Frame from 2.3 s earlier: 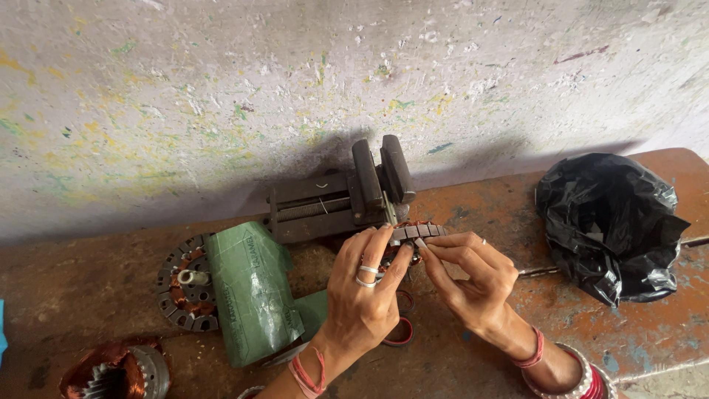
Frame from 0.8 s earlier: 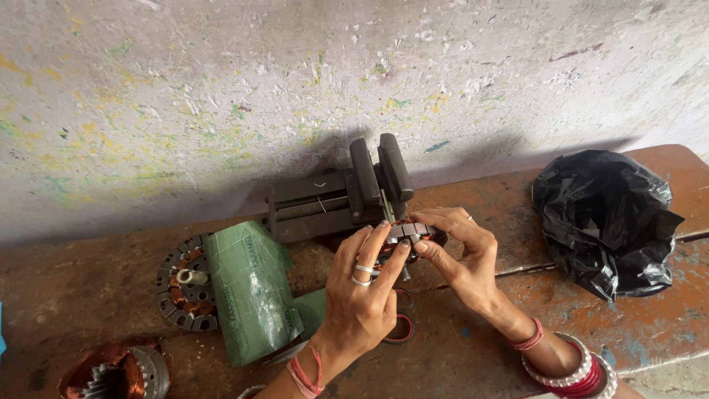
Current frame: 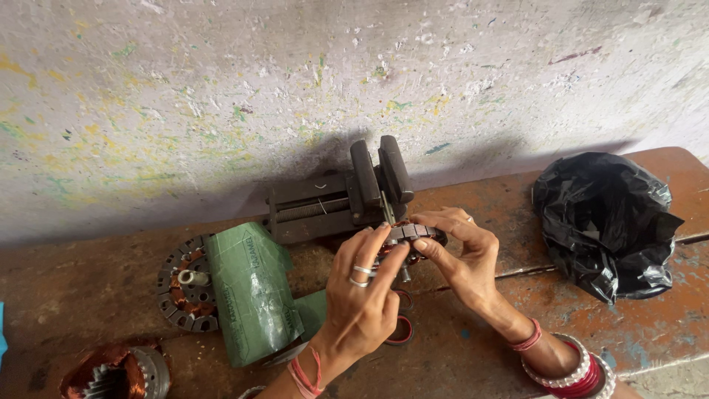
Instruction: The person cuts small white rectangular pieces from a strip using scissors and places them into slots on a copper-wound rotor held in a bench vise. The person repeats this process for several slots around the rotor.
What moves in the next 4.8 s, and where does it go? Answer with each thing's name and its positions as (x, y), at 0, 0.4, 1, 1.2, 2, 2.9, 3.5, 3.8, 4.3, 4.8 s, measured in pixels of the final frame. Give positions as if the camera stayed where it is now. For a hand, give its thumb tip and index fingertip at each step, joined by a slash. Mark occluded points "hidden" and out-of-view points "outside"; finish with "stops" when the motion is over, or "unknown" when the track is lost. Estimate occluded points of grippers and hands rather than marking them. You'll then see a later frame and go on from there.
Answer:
scissors with black and red handles: (401, 325) (401, 325) (401, 325) (401, 325) (401, 325) (401, 325) (401, 325) (401, 325) (349, 340) (349, 335)
small white insulation piece: hidden hidden hidden hidden hidden hidden hidden hidden (323, 233) (308, 213)
left hand: (390, 282)/(401, 243) (414, 246)/(405, 214) (417, 243)/(412, 218) (418, 242)/(412, 221) (411, 248)/(412, 220) (348, 281)/(344, 275) (342, 289)/(336, 273) (338, 287)/(338, 285) (319, 239)/(324, 229) (306, 210)/(316, 219)
right hand: (415, 244)/(419, 217) (436, 239)/(424, 215) (430, 243)/(424, 217) (428, 244)/(423, 216) (423, 245)/(425, 219) (420, 281)/(428, 285) (414, 273)/(421, 277) (409, 286)/(414, 291) (385, 344)/(373, 321) (384, 344)/(381, 323)

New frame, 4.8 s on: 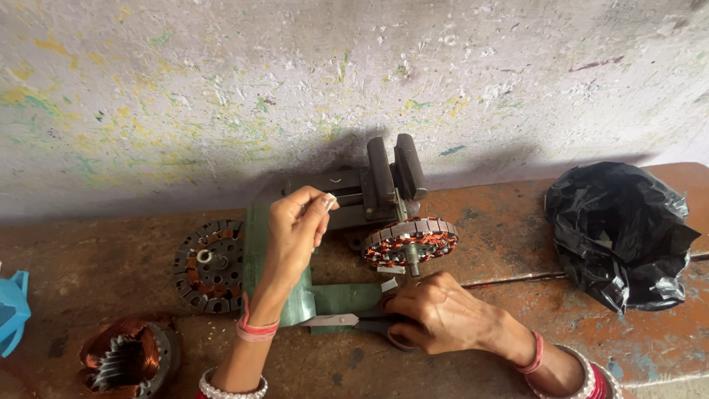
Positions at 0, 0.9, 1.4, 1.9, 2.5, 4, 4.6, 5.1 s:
scissors with black and red handles: (366, 320) (407, 252) (401, 255) (399, 268) (397, 262) (410, 250) (412, 256) (416, 259)
small white insulation piece: (330, 202) (313, 200) (344, 217) (365, 231) (357, 232) (365, 221) (348, 209) (348, 216)
left hand: (328, 198)/(337, 208) (319, 200)/(319, 195) (339, 213)/(348, 217) (353, 230)/(367, 230) (352, 221)/(366, 232) (360, 222)/(368, 225) (339, 200)/(343, 199) (344, 205)/(343, 200)
right hand: (397, 333)/(394, 313) (412, 296)/(423, 293) (405, 305)/(423, 285) (403, 325)/(428, 286) (396, 317)/(433, 300) (402, 307)/(428, 297) (404, 309)/(422, 292) (410, 317)/(421, 288)

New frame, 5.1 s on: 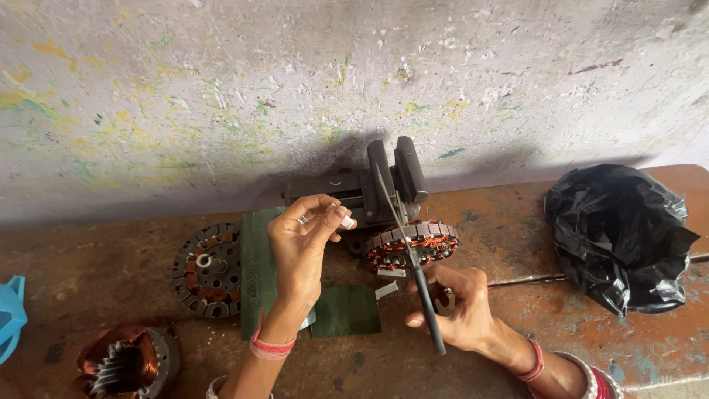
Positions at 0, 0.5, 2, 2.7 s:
scissors with black and red handles: (413, 264) (411, 263) (395, 276) (394, 277)
small white insulation piece: (346, 221) (337, 212) (348, 216) (369, 241)
left hand: (341, 209)/(340, 204) (341, 212)/(343, 201) (339, 221)/(319, 224) (357, 243)/(325, 244)
right hand: (409, 321)/(420, 291) (404, 317)/(418, 292) (396, 326)/(425, 306) (394, 331)/(433, 312)

